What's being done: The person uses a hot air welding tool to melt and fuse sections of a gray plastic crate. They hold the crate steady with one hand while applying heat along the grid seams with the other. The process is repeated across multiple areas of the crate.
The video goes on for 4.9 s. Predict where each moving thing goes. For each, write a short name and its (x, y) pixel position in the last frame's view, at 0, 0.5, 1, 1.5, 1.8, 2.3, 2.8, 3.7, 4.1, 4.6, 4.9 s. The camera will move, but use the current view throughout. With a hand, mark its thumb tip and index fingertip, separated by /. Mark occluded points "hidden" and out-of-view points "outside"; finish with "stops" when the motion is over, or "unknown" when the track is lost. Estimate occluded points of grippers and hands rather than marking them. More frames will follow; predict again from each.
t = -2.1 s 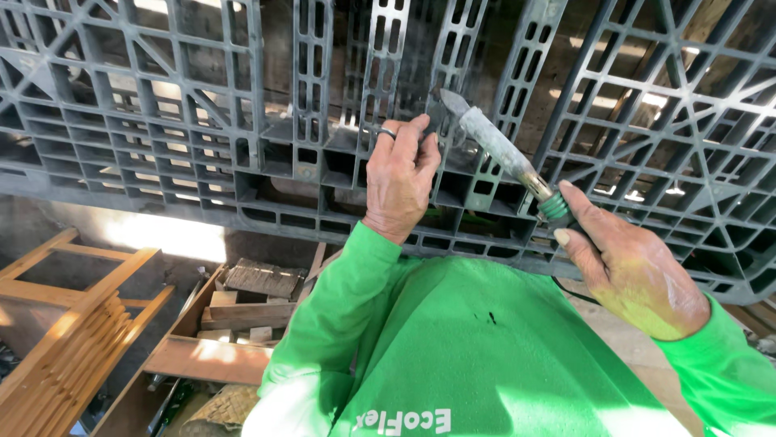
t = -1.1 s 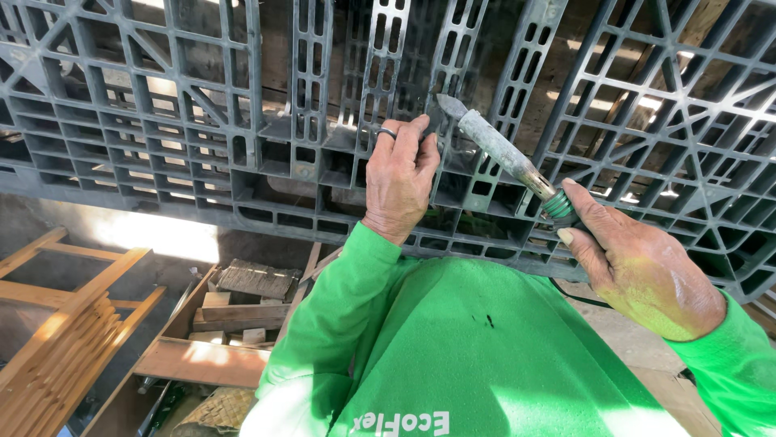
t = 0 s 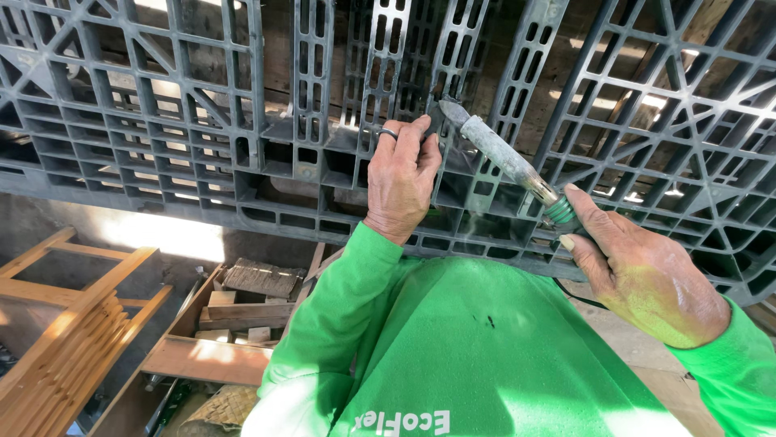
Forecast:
green-handled plastic welding iron: (520, 171) (521, 172) (522, 171) (525, 167) (527, 164) (558, 167) (548, 169) (528, 172) (521, 176) (511, 177) (502, 177)
small dark plastic filler strip: (434, 119) (434, 118) (433, 118) (437, 117) (438, 118) (448, 109) (452, 107) (450, 99) (445, 97) (444, 97) (446, 84)
left hand: (434, 139)/(426, 118) (433, 138)/(425, 117) (434, 138)/(426, 117) (434, 138)/(426, 117) (439, 142)/(428, 117) (432, 123)/(428, 119) (439, 114)/(431, 127) (438, 92)/(431, 95) (436, 93)/(425, 92) (436, 92)/(425, 85) (448, 96)/(442, 73)
right hand: (566, 249)/(568, 187) (566, 248)/(569, 185) (565, 249)/(570, 185) (572, 249)/(574, 184) (571, 243)/(573, 181) (590, 250)/(600, 197) (583, 248)/(590, 197) (565, 259)/(572, 203) (559, 261)/(567, 205) (544, 259)/(555, 205) (525, 261)/(539, 210)

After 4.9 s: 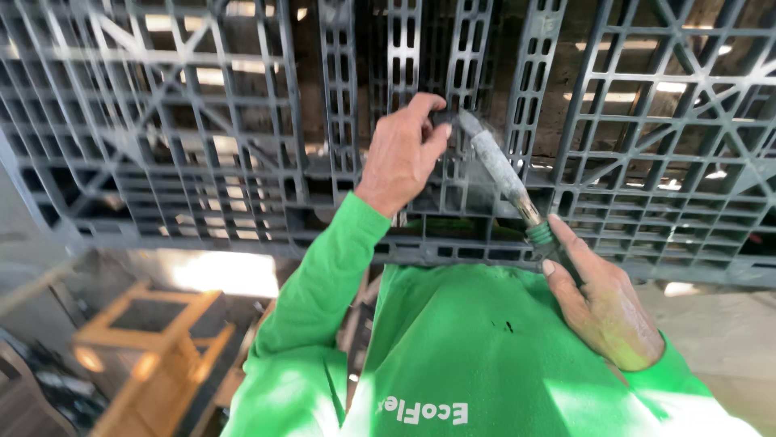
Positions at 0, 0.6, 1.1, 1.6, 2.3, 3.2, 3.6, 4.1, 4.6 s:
green-handled plastic welding iron: (513, 191) (515, 192) (525, 185) (526, 190) (504, 200) (482, 171) (468, 167) (480, 208) (514, 195)
small dark plastic filler strip: (444, 117) (486, 99) (487, 91) (484, 94) (498, 89) (504, 75) (507, 68) (516, 87) (524, 104)
left hand: (447, 127)/(439, 107) (481, 111)/(476, 96) (478, 104)/(475, 88) (477, 111)/(476, 78) (476, 89)/(469, 89) (496, 50)/(482, 49) (485, 66)/(477, 60) (506, 126)/(492, 119) (509, 99)/(498, 97)
right hand: (549, 269)/(556, 217) (518, 270)/(540, 228) (531, 265)/(555, 218) (538, 272)/(559, 219) (518, 279)/(536, 232) (477, 260)/(506, 223) (459, 230)/(482, 197) (472, 283)/(498, 250) (506, 269)/(530, 231)

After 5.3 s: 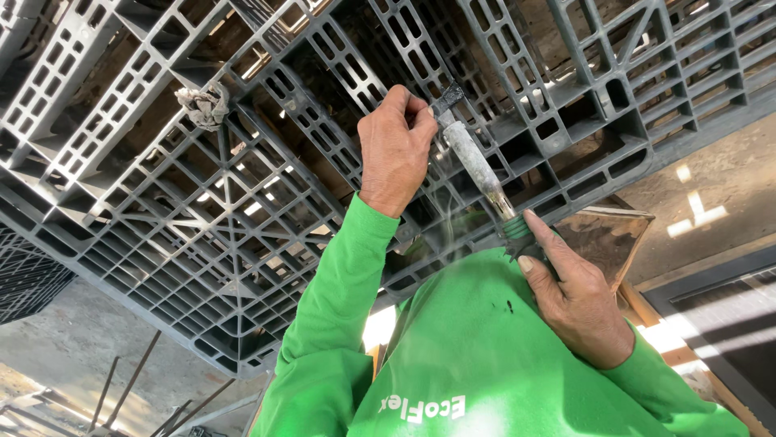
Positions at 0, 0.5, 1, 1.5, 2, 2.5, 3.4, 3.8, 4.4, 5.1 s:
green-handled plastic welding iron: (489, 185) (487, 184) (501, 186) (509, 172) (515, 172) (517, 169) (531, 150) (532, 130) (533, 122) (532, 122)
small dark plastic filler strip: (446, 100) (444, 100) (440, 97) (438, 104) (433, 116) (427, 119) (425, 139) (425, 139) (421, 125) (424, 122)
left hand: (427, 108)/(418, 117) (424, 109)/(416, 117) (422, 111)/(414, 117) (422, 115)/(415, 119) (432, 136)/(416, 113) (428, 142)/(409, 112) (420, 154)/(405, 133) (420, 149)/(406, 131) (425, 138)/(409, 120) (430, 139)/(410, 121)
right hand: (523, 264)/(528, 213) (521, 262)/(524, 211) (545, 266)/(543, 216) (557, 251)/(558, 197) (561, 247)/(567, 188) (575, 242)/(575, 179) (633, 190)/(593, 128) (647, 152)/(593, 97) (639, 152)/(584, 103) (638, 157)/(583, 104)

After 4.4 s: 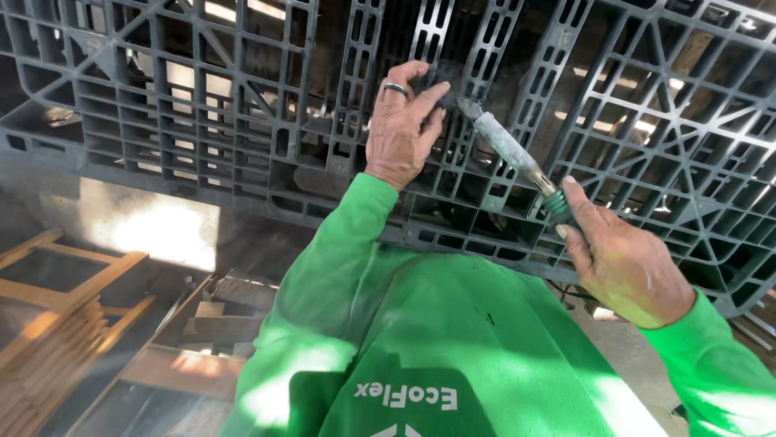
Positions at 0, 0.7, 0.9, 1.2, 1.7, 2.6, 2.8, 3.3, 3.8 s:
small dark plastic filler strip: (447, 98) (452, 98) (452, 98) (452, 98) (427, 82) (420, 89) stops
left hand: (438, 111)/(446, 84) (441, 115)/(445, 86) (440, 114)/(445, 86) (438, 117)/(442, 85) (439, 119)/(438, 89) (439, 122)/(437, 96) stops
right hand: (565, 235)/(568, 179) (561, 238)/(566, 180) (566, 239)/(571, 180) (566, 241)/(572, 184) (548, 236)/(555, 180) (559, 230)/(569, 171) (562, 231)/(572, 172) (568, 234)/(575, 172) (570, 235)/(572, 174)

